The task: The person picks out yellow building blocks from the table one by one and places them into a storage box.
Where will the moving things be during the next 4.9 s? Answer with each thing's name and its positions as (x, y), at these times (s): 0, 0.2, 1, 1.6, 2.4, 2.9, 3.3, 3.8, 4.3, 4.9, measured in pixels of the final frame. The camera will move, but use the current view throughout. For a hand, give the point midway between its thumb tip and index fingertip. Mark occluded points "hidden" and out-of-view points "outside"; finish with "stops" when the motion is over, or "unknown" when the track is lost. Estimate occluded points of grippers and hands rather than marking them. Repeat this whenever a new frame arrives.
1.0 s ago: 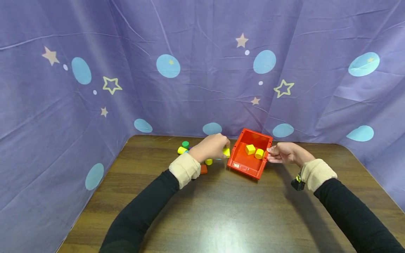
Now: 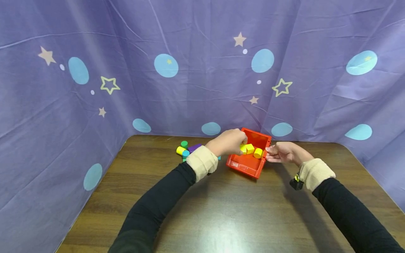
yellow rectangular block: (244, 149) (247, 150) (256, 155) (256, 157) (256, 160) (256, 159) (255, 161) stops
left hand: (236, 150) (239, 150) (248, 157) stops

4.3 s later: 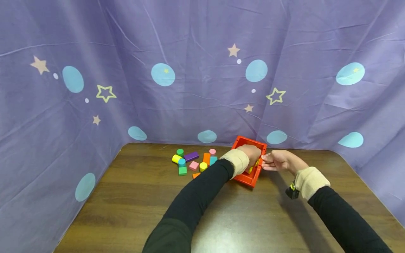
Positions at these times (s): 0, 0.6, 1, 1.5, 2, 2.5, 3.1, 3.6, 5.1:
left hand: (245, 166) (246, 164) (245, 165) (238, 154) (219, 152) (202, 161) (196, 167) (197, 169) (200, 168)

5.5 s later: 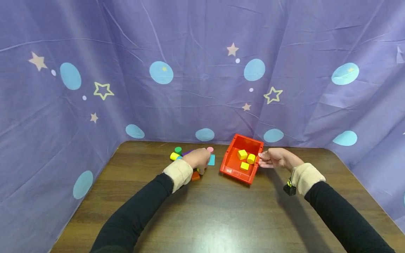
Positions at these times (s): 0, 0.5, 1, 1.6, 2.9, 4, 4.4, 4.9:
short yellow cylinder block: (201, 169) (201, 168) (202, 163) (203, 158) (238, 144) (242, 152) (241, 154) (240, 156)
left hand: (197, 170) (197, 166) (199, 162) (202, 158) (234, 146) (240, 151) (239, 153) (237, 153)

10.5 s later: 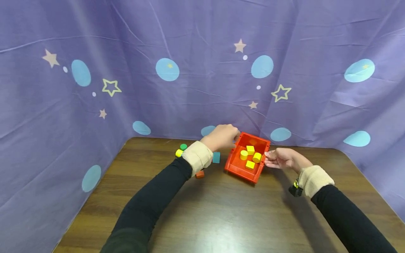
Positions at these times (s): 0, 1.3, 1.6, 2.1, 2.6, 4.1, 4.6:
left hand: (229, 144) (197, 145) (191, 146) (181, 149) (176, 152) (174, 159) (173, 160)

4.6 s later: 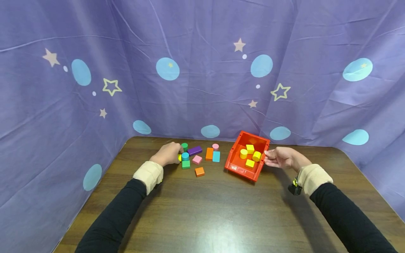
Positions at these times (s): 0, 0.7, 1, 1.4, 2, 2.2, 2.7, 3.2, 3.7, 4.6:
long yellow cylinder block: (179, 157) (178, 158) (178, 158) (177, 158) (176, 157) (176, 156) (182, 152) (191, 147) (204, 142) (236, 143)
left hand: (173, 160) (172, 160) (173, 160) (173, 160) (173, 159) (173, 158) (177, 154) (188, 148) (201, 145) (234, 145)

